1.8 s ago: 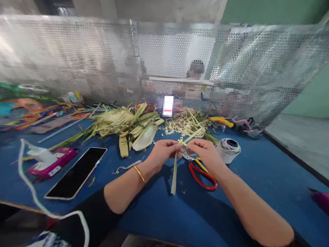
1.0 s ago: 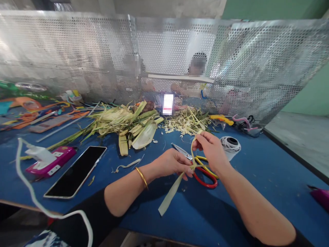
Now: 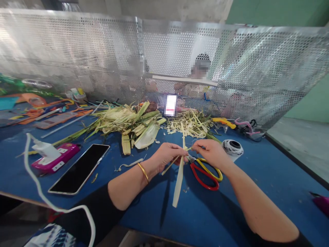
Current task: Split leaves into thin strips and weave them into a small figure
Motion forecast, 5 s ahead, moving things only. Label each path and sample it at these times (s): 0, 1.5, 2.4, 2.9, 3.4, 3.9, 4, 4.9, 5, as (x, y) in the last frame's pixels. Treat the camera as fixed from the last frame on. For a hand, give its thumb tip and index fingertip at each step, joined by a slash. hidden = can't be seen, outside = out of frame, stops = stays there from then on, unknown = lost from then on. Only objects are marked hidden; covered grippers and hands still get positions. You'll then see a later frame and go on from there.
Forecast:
pale green woven leaf strips: (185, 151) (177, 143) (185, 149) (186, 151) (187, 155) (191, 166) (191, 166) (179, 144) (179, 144)
left hand: (189, 153)/(189, 156) (181, 141)/(179, 143) (190, 151)/(186, 151) (192, 149)/(188, 156) (191, 156)/(189, 159) (197, 163)/(194, 172) (196, 166)/(195, 173) (184, 147)/(184, 146) (184, 147)/(183, 145)
right hand: (192, 147)/(195, 154) (182, 155)/(177, 151) (189, 141)/(187, 146) (188, 143)/(188, 150) (189, 142)/(188, 149) (184, 150)/(186, 156) (184, 148)/(185, 154) (181, 159)/(179, 164) (180, 161)/(179, 167)

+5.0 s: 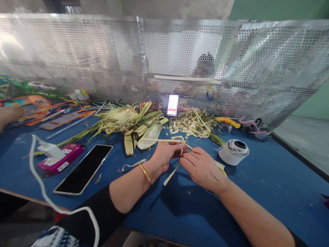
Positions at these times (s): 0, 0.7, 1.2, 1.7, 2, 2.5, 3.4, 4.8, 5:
pale green woven leaf strips: (182, 144) (183, 146) (190, 150) (182, 145) (186, 143) (186, 146) (180, 143) (175, 146) (175, 145)
left hand: (187, 147)/(186, 145) (184, 144)/(183, 146) (195, 152)/(189, 157) (183, 142)/(185, 147) (186, 145)/(190, 144) (191, 143)/(193, 148) (181, 140)/(184, 140) (175, 139)/(181, 141) (176, 139)/(182, 141)
right hand: (183, 161)/(183, 167) (185, 156)/(193, 167) (189, 145)/(191, 152) (188, 153)/(192, 159) (190, 146)/(190, 151) (194, 146)/(190, 148) (189, 152)/(190, 158) (183, 159)/(182, 164) (182, 158)/(178, 156)

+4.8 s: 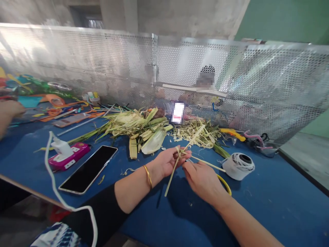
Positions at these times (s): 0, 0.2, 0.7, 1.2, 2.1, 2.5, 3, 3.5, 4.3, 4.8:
pale green woven leaf strips: (179, 154) (180, 153) (186, 155) (190, 157) (195, 158) (185, 155) (183, 152) (188, 156) (191, 156) (194, 166)
left hand: (180, 147)/(186, 149) (180, 147)/(186, 149) (186, 148)/(192, 154) (194, 159)/(196, 157) (200, 163)/(199, 167) (189, 155)/(189, 156) (187, 150)/(186, 152) (191, 156)/(188, 151) (192, 159)/(188, 158) (195, 174)/(197, 178)
right hand: (187, 168)/(185, 173) (186, 167)/(182, 164) (199, 154)/(199, 156) (195, 156)/(195, 157) (198, 154)/(200, 162) (196, 155)/(197, 154) (189, 163)/(187, 170) (207, 149)/(202, 151) (199, 161)/(202, 169) (195, 158)/(195, 162)

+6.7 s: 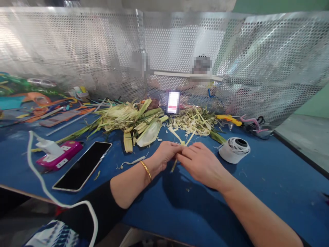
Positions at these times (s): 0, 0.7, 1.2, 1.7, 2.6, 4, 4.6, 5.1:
pale green woven leaf strips: (182, 145) (183, 143) (182, 142) (189, 150) (193, 163) (185, 143) (182, 142) (183, 145)
left hand: (191, 149)/(186, 154) (187, 142)/(186, 146) (184, 140)/(183, 144) (193, 149)/(189, 155) (202, 169)/(199, 175) (190, 146)/(190, 148) (188, 140)/(186, 144) (186, 144)/(183, 148)
right hand: (182, 159)/(179, 159) (180, 166)/(177, 166) (189, 148)/(191, 156) (191, 141)/(195, 151) (189, 146)/(190, 150) (179, 153)/(185, 162) (186, 148)/(186, 149) (185, 154)/(190, 162)

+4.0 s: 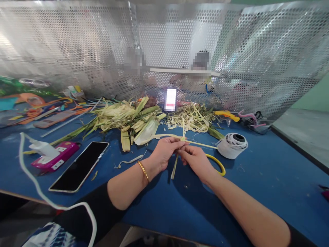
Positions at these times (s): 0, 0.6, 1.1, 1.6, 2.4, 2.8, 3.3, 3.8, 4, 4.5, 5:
pale green woven leaf strips: (182, 141) (179, 139) (180, 142) (185, 147) (189, 155) (188, 152) (182, 143) (183, 144) (183, 143) (186, 138) (185, 144)
left hand: (187, 144)/(188, 145) (185, 138)/(183, 142) (183, 141)/(180, 146) (191, 146)/(186, 152) (196, 159)/(193, 167) (191, 146)/(195, 157) (184, 141)/(184, 144) (185, 143)/(184, 147) (185, 142)/(185, 146) (183, 135)/(179, 140) (189, 144)/(189, 148)
right hand: (176, 150)/(182, 159) (183, 145)/(183, 146) (183, 151)/(188, 159) (189, 137)/(192, 144) (186, 144)/(191, 153) (194, 135)/(190, 137) (185, 146)/(190, 151) (186, 147)/(185, 150) (187, 146)/(186, 149) (192, 141)/(187, 143) (190, 143)/(188, 147)

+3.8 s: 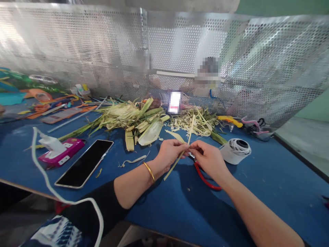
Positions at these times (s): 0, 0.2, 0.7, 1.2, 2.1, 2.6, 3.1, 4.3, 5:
pale green woven leaf strips: (187, 146) (188, 146) (190, 141) (189, 147) (184, 144) (193, 167) (179, 143) (191, 147) (181, 142)
left hand: (189, 145)/(188, 149) (189, 145)/(189, 149) (188, 137)/(183, 142) (193, 146)/(193, 150) (185, 141)/(186, 140) (201, 165)/(200, 172) (179, 139)/(184, 141) (193, 149)/(196, 146) (185, 141)/(183, 141)
right hand: (190, 149)/(189, 152) (191, 148)/(190, 152) (196, 144)/(192, 145) (195, 146)/(192, 149) (190, 153)/(195, 163) (192, 144)/(193, 150) (187, 154)/(184, 156) (192, 145)/(194, 149) (187, 155)/(180, 157)

